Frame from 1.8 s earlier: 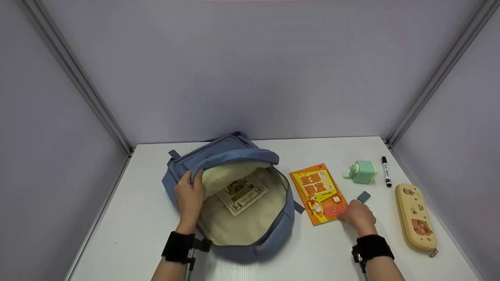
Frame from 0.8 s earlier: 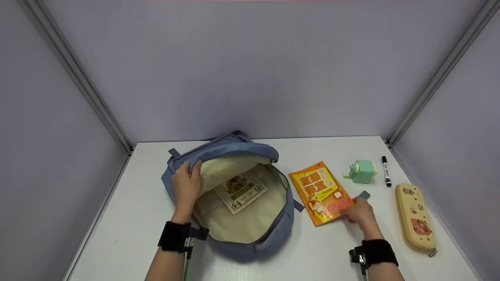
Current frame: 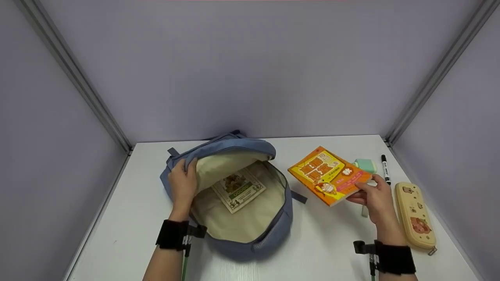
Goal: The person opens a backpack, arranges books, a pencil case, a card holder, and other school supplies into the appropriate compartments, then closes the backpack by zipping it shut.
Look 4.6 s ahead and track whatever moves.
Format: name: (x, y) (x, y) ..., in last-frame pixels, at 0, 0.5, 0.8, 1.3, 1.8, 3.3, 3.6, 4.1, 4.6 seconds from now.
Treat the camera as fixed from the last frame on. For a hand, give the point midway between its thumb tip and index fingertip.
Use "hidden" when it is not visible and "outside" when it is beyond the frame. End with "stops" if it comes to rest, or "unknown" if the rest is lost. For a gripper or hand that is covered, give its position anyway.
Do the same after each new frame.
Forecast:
orange book: (329, 176) (305, 191) (283, 199) (261, 199) (249, 196) (242, 197) hidden hidden hidden
left hand: (190, 165) (190, 166) (192, 164) (190, 167) (191, 168) (211, 188) (218, 199) (215, 211) (226, 216)
right hand: (358, 178) (335, 187) (310, 194) (284, 200) (276, 198) (273, 174) (271, 182) (280, 204) (269, 203)

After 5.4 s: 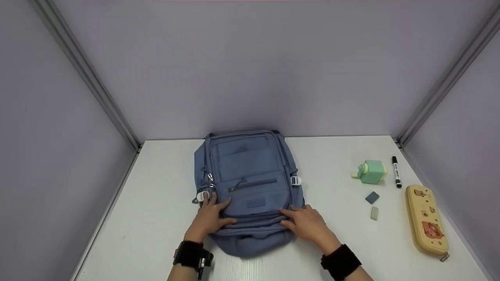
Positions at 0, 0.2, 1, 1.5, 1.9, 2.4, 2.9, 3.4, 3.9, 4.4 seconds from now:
left hand: (232, 210) (234, 209) (236, 208) (236, 208) (235, 208) (236, 207) (237, 207) (262, 210) stops
right hand: (280, 217) (280, 222) (311, 185) (310, 179) (304, 176) (303, 185) (309, 185) (310, 187) (311, 194) (313, 207)

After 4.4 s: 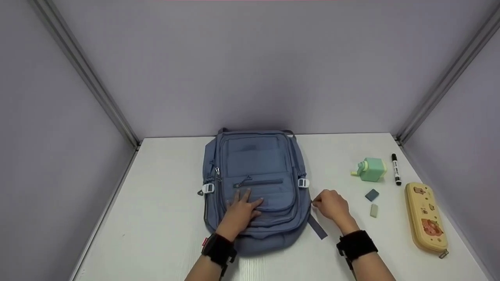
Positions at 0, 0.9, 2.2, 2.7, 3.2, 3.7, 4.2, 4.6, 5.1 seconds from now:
left hand: (261, 206) (259, 205) (260, 197) (259, 198) (262, 220) (262, 233) (263, 234) (261, 234) (248, 233)
right hand: (312, 204) (306, 226) (289, 227) (270, 234) (271, 235) (262, 246) (269, 219) (272, 219) (274, 220)

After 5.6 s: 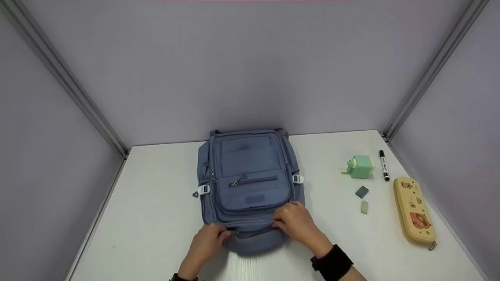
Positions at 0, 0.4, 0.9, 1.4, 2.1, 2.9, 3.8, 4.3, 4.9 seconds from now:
left hand: (227, 237) (232, 235) (228, 239) (212, 235) (196, 226) (193, 209) (192, 196) (194, 185) (208, 175)
right hand: (271, 223) (258, 225) (250, 227) (252, 226) (254, 226) (261, 236) (260, 235) (257, 228) (266, 201)

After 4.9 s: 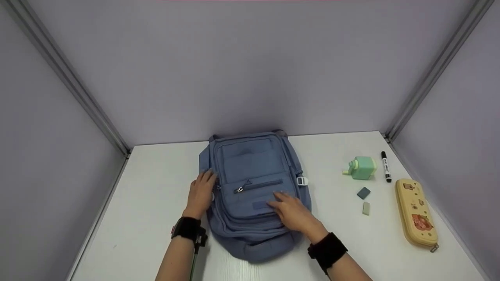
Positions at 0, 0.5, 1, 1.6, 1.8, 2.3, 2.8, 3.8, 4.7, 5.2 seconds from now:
left hand: (212, 180) (212, 181) (208, 182) (206, 189) (208, 189) (210, 197) (214, 205) (212, 213) (215, 224) (225, 235)

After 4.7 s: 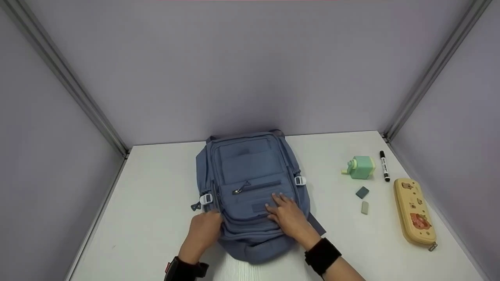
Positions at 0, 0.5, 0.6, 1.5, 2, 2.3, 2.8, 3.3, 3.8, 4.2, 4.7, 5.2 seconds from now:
left hand: (214, 224) (223, 235) (230, 237) (244, 222) (238, 223) (239, 228) (238, 226) (235, 221) (227, 218) (243, 225) (260, 221) (256, 223)
right hand: (266, 212) (265, 211) (265, 211) (242, 231) (249, 230) (249, 228) (254, 227) (272, 223) (282, 219) (278, 224) (274, 216) (283, 219)

